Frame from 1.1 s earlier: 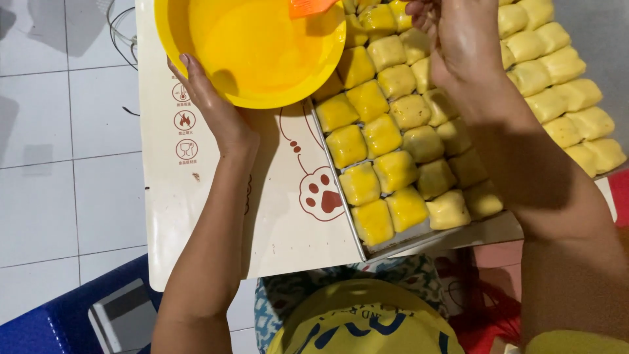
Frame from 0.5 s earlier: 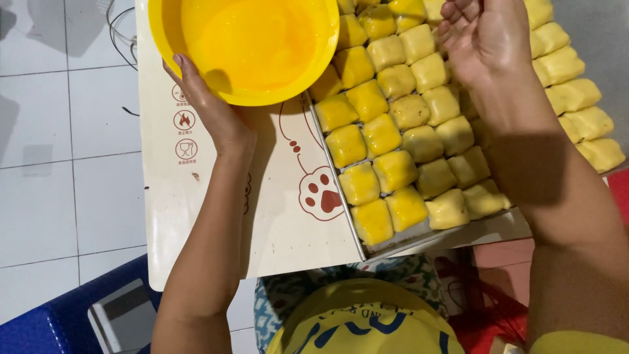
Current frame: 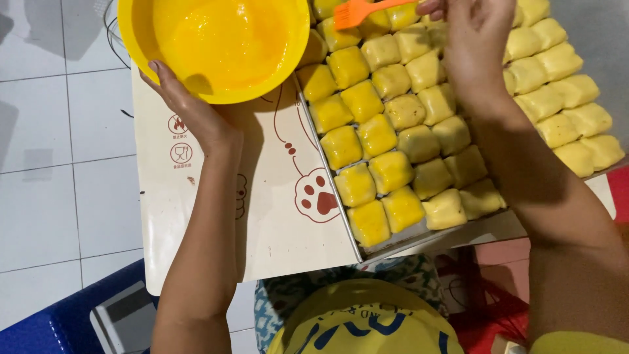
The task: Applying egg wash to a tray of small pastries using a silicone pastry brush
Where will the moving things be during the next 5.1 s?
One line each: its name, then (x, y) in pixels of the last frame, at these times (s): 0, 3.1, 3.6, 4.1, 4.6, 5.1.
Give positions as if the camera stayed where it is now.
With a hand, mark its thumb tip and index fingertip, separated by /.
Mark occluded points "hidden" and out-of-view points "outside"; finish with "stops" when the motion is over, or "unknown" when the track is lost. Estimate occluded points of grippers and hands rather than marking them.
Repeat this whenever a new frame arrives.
yellow plastic bowl: (214, 23) (210, 23) (262, 35) (281, 39) (283, 35) (235, 25)
orange silicone pastry brush: (393, 3) (393, 10) (386, 13) (397, 12) (442, 9) (469, 23)
left hand: (155, 65)/(139, 62) (156, 70)/(136, 68) (194, 71)/(177, 59) (210, 73)/(194, 54) (213, 73)/(212, 47) (177, 71)/(156, 57)
right hand: outside outside outside outside/(451, 8) (511, 0)/(499, 17) (531, 0)/(511, 23)

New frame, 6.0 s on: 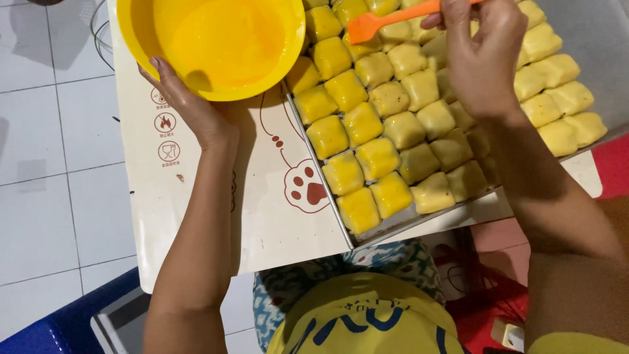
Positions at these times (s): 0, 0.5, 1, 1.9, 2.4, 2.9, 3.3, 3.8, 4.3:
yellow plastic bowl: (210, 21) (201, 25) (237, 96) (216, 141) (216, 142) (219, 141) (233, 138) (272, 134) (274, 132)
orange silicone pastry brush: (415, 11) (438, 10) (455, 11) (426, 26) (455, 4) (426, 7) (395, 18) (425, 73) (470, 34)
left hand: (156, 63)/(139, 57) (145, 70)/(126, 58) (173, 159)/(169, 130) (168, 211)/(159, 178) (169, 212)/(164, 179) (173, 211)/(162, 177) (174, 206)/(168, 175) (205, 195)/(195, 164) (206, 190)/(203, 159)
right hand: outside/(436, 8) outside/(464, 13) outside/(478, 12) (437, 6)/(427, 22) outside/(465, 10) outside outside (452, 54)/(427, 57) (534, 10)/(507, 26)

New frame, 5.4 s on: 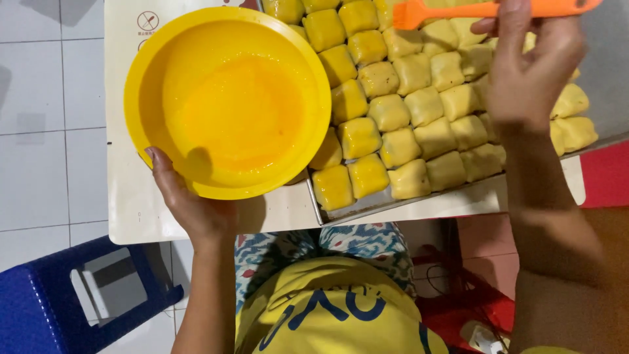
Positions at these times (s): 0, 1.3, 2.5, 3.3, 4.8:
yellow plastic bowl: (227, 103) (249, 90) (204, 129) (202, 134) (291, 119)
orange silicone pastry brush: (491, 10) (457, 20) (458, 35) (424, 54) (465, 79)
left hand: (150, 156)/(157, 130) (168, 138)/(170, 109) (130, 185)/(131, 151) (126, 193)/(127, 156) (214, 164)/(216, 136)
right hand: outside/(497, 11) (507, 4)/(486, 16) (486, 15)/(471, 18) (439, 43)/(429, 52) (501, 60)/(471, 68)

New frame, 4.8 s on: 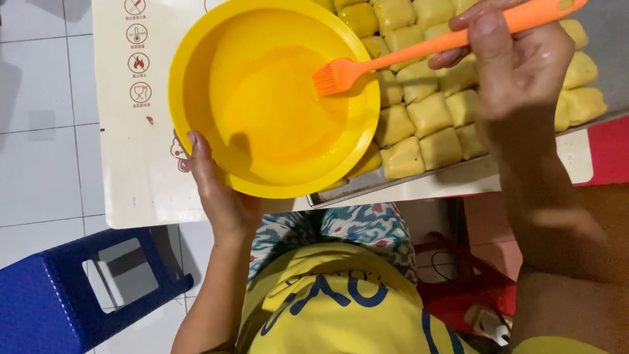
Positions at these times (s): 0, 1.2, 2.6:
yellow plastic bowl: (274, 96) (222, 108) (219, 107)
orange silicone pastry brush: (447, 41) (479, 25) (482, 28)
left hand: (194, 142)/(201, 116) (147, 158)/(148, 130) (143, 158)/(147, 128)
right hand: (483, 16)/(455, 30) outside/(482, 13) (505, 9)/(487, 24)

